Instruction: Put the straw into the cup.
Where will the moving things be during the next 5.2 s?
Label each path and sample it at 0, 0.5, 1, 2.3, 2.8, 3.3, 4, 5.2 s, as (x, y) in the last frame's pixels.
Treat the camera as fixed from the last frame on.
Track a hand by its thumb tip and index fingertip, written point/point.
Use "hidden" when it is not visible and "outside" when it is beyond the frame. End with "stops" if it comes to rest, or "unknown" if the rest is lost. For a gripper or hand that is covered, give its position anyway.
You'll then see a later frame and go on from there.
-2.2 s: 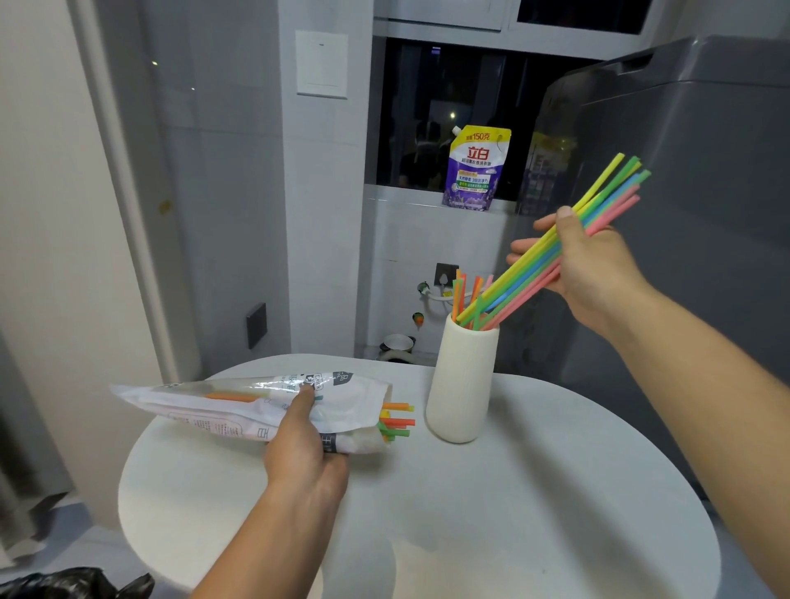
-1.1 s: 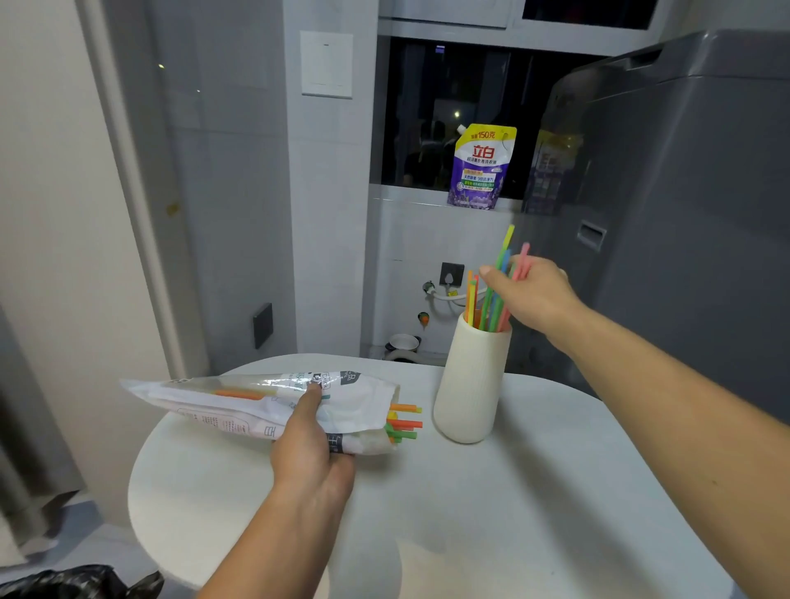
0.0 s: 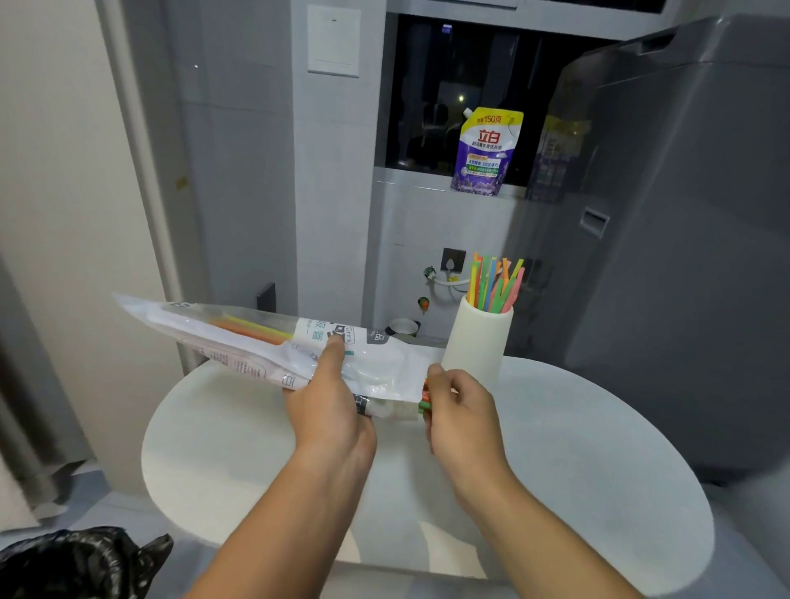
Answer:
white and clear plastic straw bag: (284, 354) (275, 361) (283, 366) (253, 363) (283, 373) (271, 369) (248, 371) (281, 371)
bunch of orange, yellow, red and green straws: (425, 400) (425, 394) (427, 392) (429, 379) (450, 386) (461, 375) (494, 361) (611, 296)
left hand: (344, 335)/(330, 328) (339, 342)/(321, 338) (338, 346)/(329, 339) (312, 344)/(306, 340) (337, 356)/(337, 352) (326, 351)/(325, 347) (309, 351)/(307, 347) (332, 348)/(329, 343)
right hand: (433, 362)/(425, 399) (445, 366)/(436, 396) (450, 368)/(445, 390) (470, 353)/(460, 375) (470, 355)/(440, 341) (504, 346)/(462, 339) (554, 324)/(510, 324) (671, 268)/(629, 266)

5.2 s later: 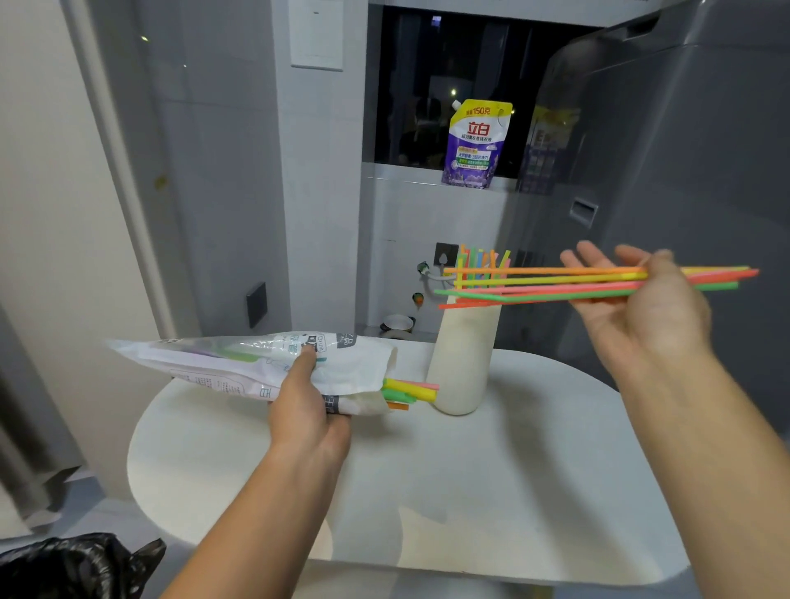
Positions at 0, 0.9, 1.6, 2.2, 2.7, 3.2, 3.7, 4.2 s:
white and clear plastic straw bag: (265, 369) (275, 367) (277, 369) (282, 367) (280, 364) (270, 358) (269, 363) (282, 368)
bunch of orange, yellow, red and green straws: (595, 284) (541, 218) (500, 240) (491, 268) (478, 280) hidden hidden hidden
pair of thick yellow and green straws: (407, 392) (413, 397) (412, 401) (415, 404) (416, 400) (412, 387) (415, 380) (424, 372)
left hand: (316, 345)/(314, 340) (322, 346)/(320, 341) (322, 347)/(320, 340) (327, 348)/(326, 341) (326, 342)/(324, 337) (319, 334)/(320, 331) (322, 340)/(323, 338) (333, 344)/(339, 342)
right hand: (655, 253)/(612, 252) (562, 158)/(534, 184) (488, 198)/(477, 213) (472, 241)/(478, 229) (479, 233)/(487, 203) (401, 362)/(408, 384) (418, 363)/(418, 365) (434, 353)/(435, 368)

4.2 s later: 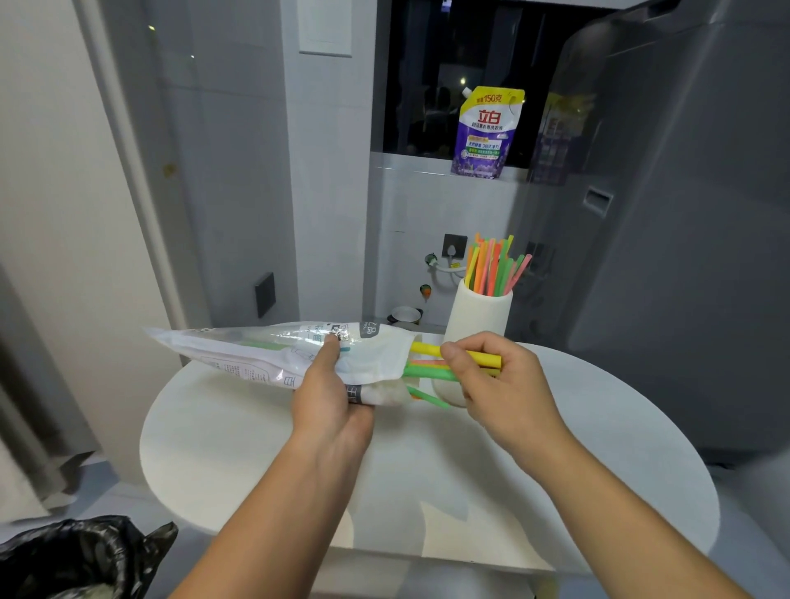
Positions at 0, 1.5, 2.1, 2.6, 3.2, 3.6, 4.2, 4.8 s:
white and clear plastic straw bag: (291, 357) (287, 353) (265, 357) (254, 363) (267, 366) (272, 364) (277, 360) (282, 357)
pair of thick yellow and green straws: (434, 362) (427, 349) (442, 331) (522, 297) (567, 243) (545, 245) (518, 258) hidden
bunch of yellow, pink, green and orange straws: hidden (417, 381) (396, 370) (397, 361) (408, 371) (412, 376) (419, 377) (419, 376)
left hand: (342, 333)/(348, 331) (334, 332)/(340, 331) (313, 337)/(317, 338) (308, 341)/(308, 342) (318, 340)/(317, 340) (322, 340)/(322, 341) (328, 339)/(327, 338) (331, 338)/(331, 337)
right hand: (444, 343)/(445, 358) (445, 347)/(450, 336) (492, 318)/(482, 312) (583, 275)/(579, 279) (606, 220)/(606, 213) (566, 217)/(570, 209) (522, 238)/(532, 204) (511, 253)/(523, 212)

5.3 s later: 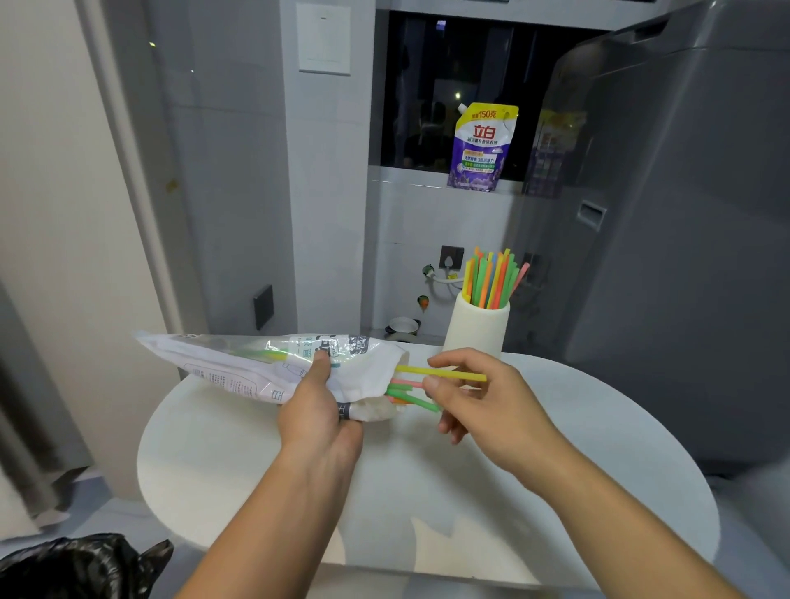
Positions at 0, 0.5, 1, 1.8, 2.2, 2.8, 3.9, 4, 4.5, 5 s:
white and clear plastic straw bag: (279, 368) (287, 369) (273, 364) (277, 364) (279, 364) (272, 366) (277, 367) (282, 368) (276, 371) (254, 376)
bunch of yellow, pink, green and orange straws: (417, 384) (420, 395) (427, 380) (424, 394) (428, 396) (435, 390) (448, 379) (454, 376) (471, 350) (524, 311)
left hand: (327, 350)/(330, 353) (335, 350)/(333, 352) (322, 347)/(319, 349) (331, 348)/(319, 350) (333, 348)/(322, 351) (326, 347)/(320, 349) (335, 350)/(324, 354) (338, 349)/(327, 354) (332, 347)/(332, 350) (311, 354)/(310, 353)
right hand: (426, 380)/(427, 369) (409, 400)/(411, 385) (457, 383)/(453, 381) (438, 397)/(439, 389) (445, 392)/(447, 380) (482, 360)/(467, 369) (453, 363)/(441, 379) (456, 359)/(444, 364) (486, 334)/(472, 342) (561, 283)/(546, 297)

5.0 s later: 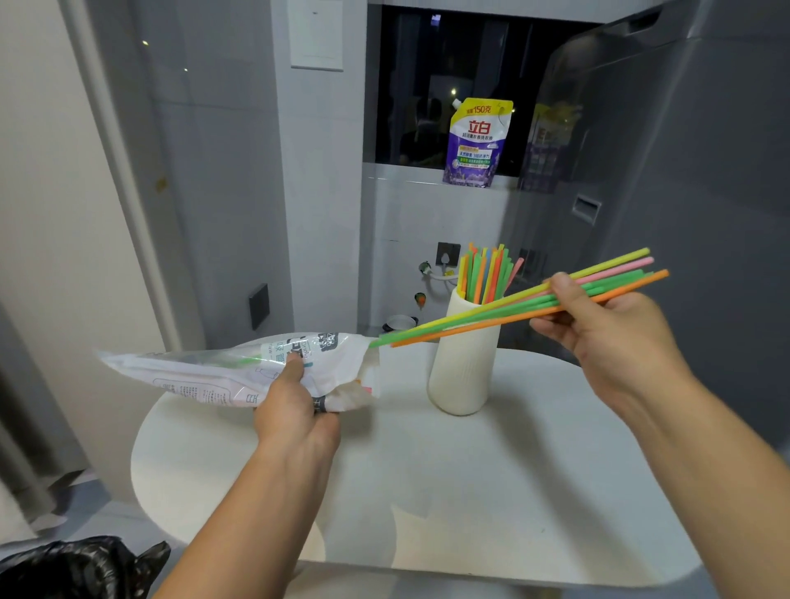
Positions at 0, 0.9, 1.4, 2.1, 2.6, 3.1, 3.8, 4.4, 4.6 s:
white and clear plastic straw bag: (249, 373) (280, 371) (284, 370) (294, 372) (292, 370) (287, 361) (310, 307) (288, 356) (287, 361)
bunch of yellow, pink, green and orange straws: (521, 304) (597, 201) (577, 208) (511, 243) (489, 270) hidden hidden hidden hidden
bunch of pink, orange, blue and green straws: hidden hidden hidden hidden hidden hidden (292, 286) (419, 397) (424, 389)
left hand: (307, 350)/(306, 349) (334, 349)/(339, 355) (336, 350)/(341, 349) (342, 354)/(343, 355) (341, 352)/(344, 354) (337, 341)/(344, 346) (381, 328)/(361, 308) (340, 348)/(335, 344) (340, 350)/(332, 344)
right hand: (557, 275)/(543, 290) (604, 164)/(609, 188) (576, 173)/(588, 197) (495, 230)/(507, 239) (510, 213)/(506, 182) (481, 290)/(463, 306) (463, 380)/(411, 370) (428, 386)/(421, 392) (445, 381)/(439, 384)

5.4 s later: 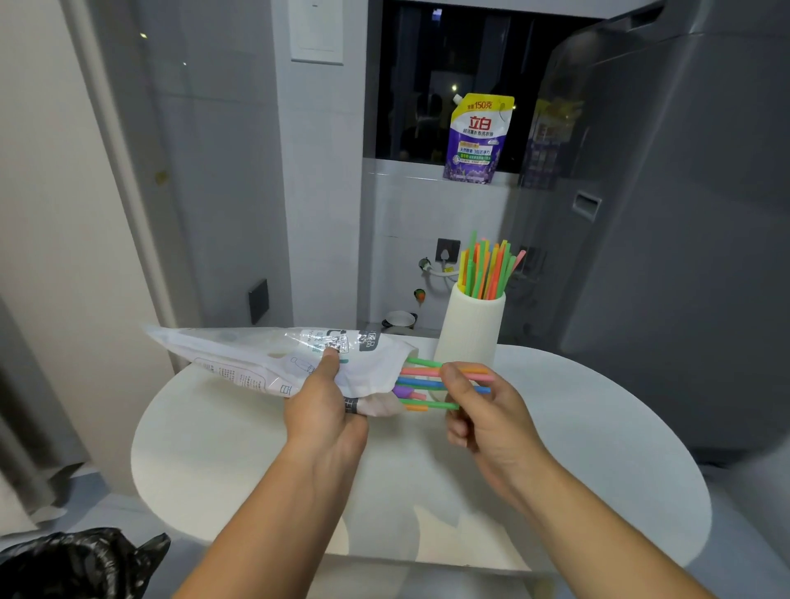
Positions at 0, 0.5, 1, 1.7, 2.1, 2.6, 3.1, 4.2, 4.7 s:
white and clear plastic straw bag: (289, 363) (317, 368) (313, 370) (308, 380) (293, 382) (299, 379) (300, 381) (305, 377) (307, 378)
bunch of pink, orange, blue and green straws: (432, 377) (458, 375) (464, 366) (492, 343) (543, 320) (614, 220) (610, 194) (545, 203) (513, 234)
left hand: (340, 347)/(333, 343) (369, 358)/(367, 352) (363, 360)/(368, 354) (359, 365)/(368, 358) (341, 364)/(347, 358) (345, 364)/(347, 360) stops
right hand: (440, 368)/(437, 376) (451, 348)/(448, 354) (479, 332)/(467, 359) (496, 310)/(469, 338) (563, 276)/(534, 307) (629, 167)/(591, 208) (619, 137)/(591, 185) (525, 163)/(526, 198) (486, 216)/(497, 227)

